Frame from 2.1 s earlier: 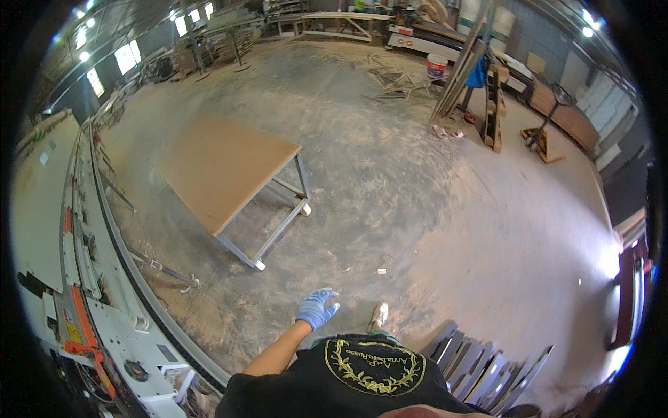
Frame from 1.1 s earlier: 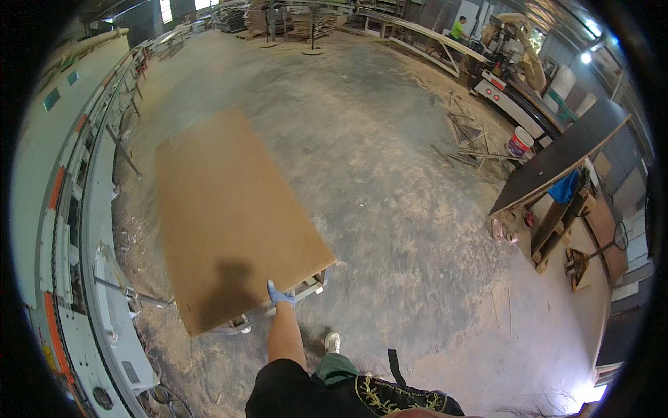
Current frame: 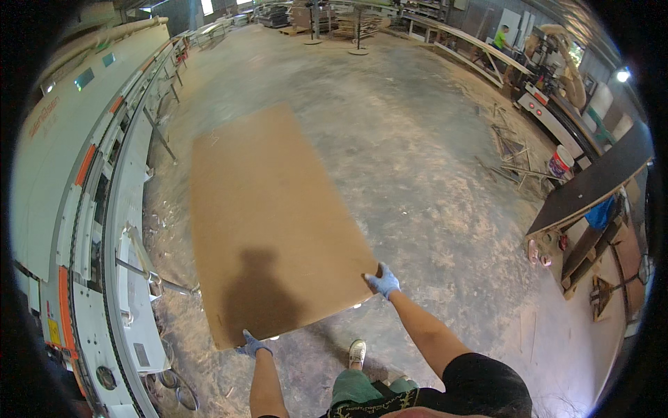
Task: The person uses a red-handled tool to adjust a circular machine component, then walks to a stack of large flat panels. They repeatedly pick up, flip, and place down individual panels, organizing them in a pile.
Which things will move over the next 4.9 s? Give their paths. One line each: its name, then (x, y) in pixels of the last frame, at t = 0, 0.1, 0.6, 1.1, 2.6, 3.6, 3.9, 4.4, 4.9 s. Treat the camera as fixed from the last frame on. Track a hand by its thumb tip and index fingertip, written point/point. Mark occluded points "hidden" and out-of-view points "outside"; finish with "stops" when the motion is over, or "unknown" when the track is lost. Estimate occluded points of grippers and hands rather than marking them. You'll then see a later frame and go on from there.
wheeled cart with brown board top: (271, 225) (276, 225) (265, 229) (280, 220) (366, 82) (388, 47) (393, 42) (405, 37) (412, 34)
left hand: (245, 329)/(237, 341) (240, 326)/(233, 340) (235, 321)/(227, 338) (232, 313)/(222, 327) (319, 117)/(305, 125) (363, 62)/(354, 65) (371, 54)/(363, 56) (381, 46)/(375, 48) (391, 41)/(385, 42)
right hand: (370, 277)/(383, 267) (368, 270)/(379, 265) (371, 269)/(378, 270) (380, 296)/(389, 298) (414, 136)/(416, 149) (421, 77)/(423, 84) (423, 69)/(424, 76) (426, 59)/(426, 64) (430, 52)/(430, 56)

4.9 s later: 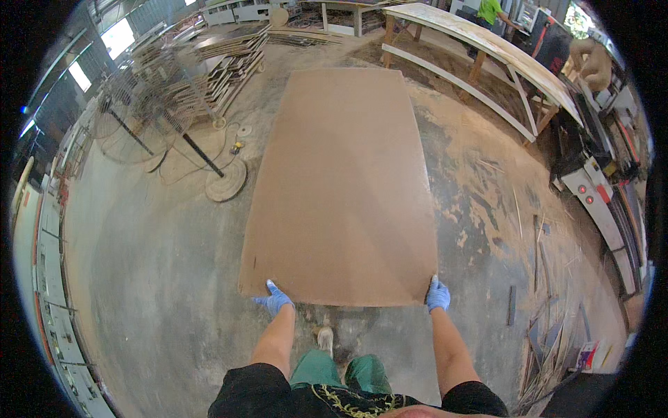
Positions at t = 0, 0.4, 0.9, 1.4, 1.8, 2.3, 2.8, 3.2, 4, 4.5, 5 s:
wheeled cart with brown board top: (342, 183) (340, 117) (335, 77) (334, 48) (328, 50) (313, 59) (301, 68) (299, 61) (268, 27) stops
left hand: (270, 283)/(253, 300) (277, 202)/(258, 221) (298, 139)/(280, 134) (373, 94)/(354, 87) (369, 89)/(351, 84) (364, 90)/(342, 88) (352, 78)/(337, 83) (342, 60)/(332, 63) (315, 28)/(309, 32) (276, 34)/(269, 38) (269, 32)/(261, 36)
right hand: (435, 276)/(433, 287) (423, 190)/(423, 203) (401, 132)/(402, 143) (482, 176)/(482, 186) (474, 120)/(475, 124) (449, 96)/(450, 101) (434, 77)/(437, 80) (385, 33)/(386, 37) (364, 29)/(365, 30) (302, 24)/(302, 27) (278, 31)/(279, 33)

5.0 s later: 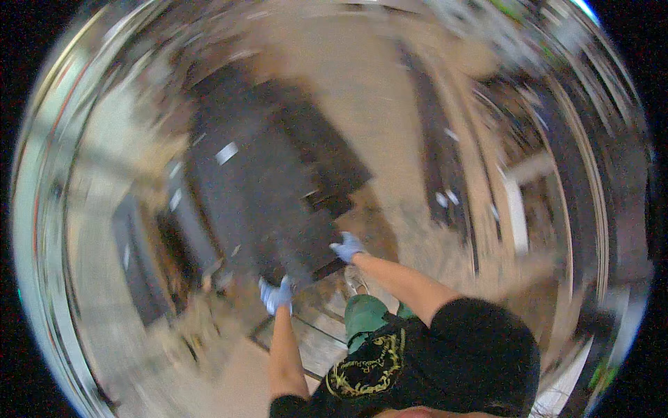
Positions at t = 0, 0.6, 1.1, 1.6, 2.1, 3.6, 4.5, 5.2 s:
dark notched panel with white label: (261, 193) (329, 205) (427, 220) (512, 235) (573, 231) (564, 146) hidden hidden
long dark panel with white label: hidden (277, 197) (277, 197) (277, 197) (277, 197) (277, 197) (217, 158) (203, 89)
left hand: (285, 283)/(259, 282) (375, 302)/(374, 301) (358, 230)/(361, 230) (455, 223)/(455, 221) (552, 205)/(550, 208) (358, 324)/(352, 322) (293, 249)/(299, 248) (373, 298)/(368, 293)
right hand: (328, 247)/(335, 235) (408, 244)/(400, 242) (532, 258)/(521, 246) (565, 300)/(560, 289) (568, 313)/(564, 308) (360, 207)/(357, 203) (298, 167)/(305, 164) (247, 93)/(250, 108)

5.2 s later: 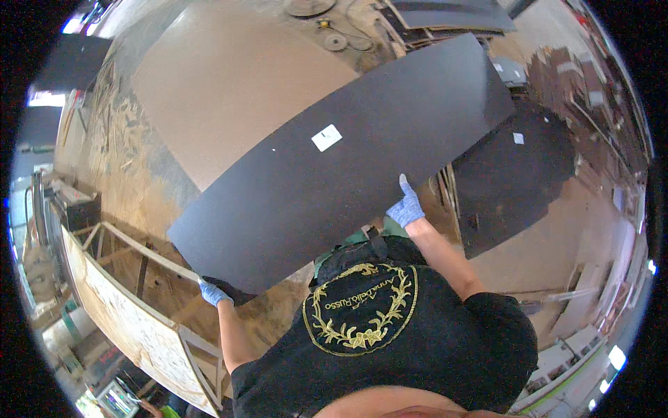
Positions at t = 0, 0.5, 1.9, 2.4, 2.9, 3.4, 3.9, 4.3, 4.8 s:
long dark panel with white label: (334, 167) (426, 147) (502, 107) (502, 107) hidden hidden hidden hidden hidden
dark panel with corner cutout: (506, 167) (506, 167) (574, 203) (573, 197) (518, 133) (519, 97) stops
wide dark panel with white label: hidden hidden hidden hidden (598, 200) (591, 195) (592, 199) (584, 212) (594, 210)
left hand: (200, 275)/(208, 269) (322, 233)/(304, 227) (555, 186)/(542, 172) (556, 188)/(541, 167) (487, 139)/(476, 113) (554, 177)/(557, 158) (556, 183)/(552, 165) (537, 193)/(530, 186) (565, 189)/(558, 179)
right hand: (403, 176)/(389, 174) (487, 213)/(483, 212) (555, 245)/(544, 243) (577, 224)/(567, 219) (551, 193)/(542, 190) (567, 229)/(561, 238) (562, 238)/(554, 245) (556, 254)/(549, 254) (573, 248)/(566, 246)

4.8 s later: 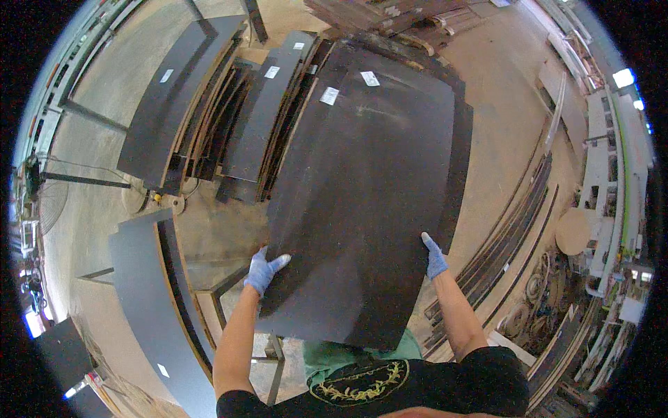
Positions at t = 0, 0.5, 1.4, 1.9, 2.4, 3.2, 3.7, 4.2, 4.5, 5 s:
wide dark panel with white label: (355, 209) (363, 176) (309, 236) (164, 321) (146, 323) (146, 323) (146, 323) (146, 323) hidden hidden
bunch of dark labelled panels: hidden hidden hidden (336, 199) (365, 174) (365, 192) (349, 219) (272, 320) (193, 340) (144, 331)
pair of dusty dark panels: hidden hidden hidden hidden hidden hidden hidden hidden (344, 263) (361, 165)
left hand: (288, 257)/(279, 245) (303, 221)/(283, 199) (250, 285)/(247, 288) (176, 383)/(165, 384) (252, 294)/(227, 274) (289, 253)/(268, 248) (286, 262)/(274, 255) (235, 358)/(212, 343) (187, 401)/(175, 395) (193, 379)/(171, 375)
right hand: (424, 231)/(416, 231) (422, 195)/(421, 200) (401, 227)/(390, 227) (245, 347)/(248, 335) (411, 227)/(427, 225) (402, 259)/(401, 256) (417, 250)/(412, 249) (395, 295)/(391, 280) (266, 359)/(268, 341) (385, 259)/(404, 246)

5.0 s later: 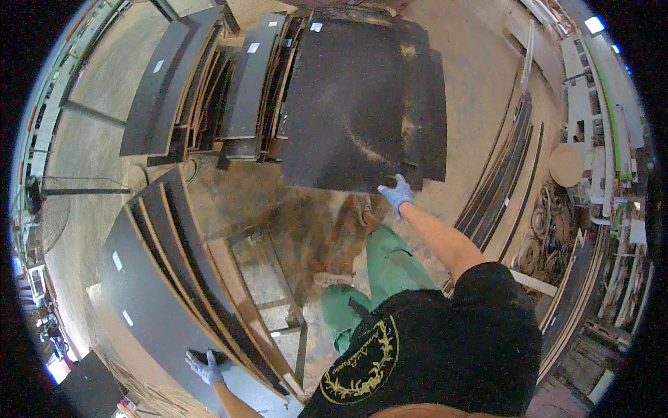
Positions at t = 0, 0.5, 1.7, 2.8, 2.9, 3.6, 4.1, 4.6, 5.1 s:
wheeled cart with brown board top: (120, 350) (120, 350) (120, 350) (120, 350) (120, 350) (120, 350) (126, 377) (130, 360) (126, 362)
bunch of dark labelled panels: (157, 303) (172, 335) (172, 335) (172, 335) (172, 335) hidden hidden hidden hidden
pair of dusty dark panels: (344, 110) (358, 119) (359, 132) (239, 239) (217, 262) (176, 378) (183, 342) stops
left hand: (210, 349)/(187, 349) (262, 221)/(240, 208) (307, 197)/(284, 192) (259, 330)/(250, 334) (252, 352)/(247, 354) (240, 411)/(232, 416) (258, 351)/(259, 332) (276, 338)/(271, 329) (284, 342)/(279, 324)
right hand: (381, 190)/(397, 178) (391, 170)/(392, 174) (426, 181)/(432, 182) (412, 198)/(407, 194) (377, 203)/(378, 193) (236, 346)/(237, 332) (217, 291)/(220, 297) (227, 272)/(227, 279) (207, 273)/(208, 278)

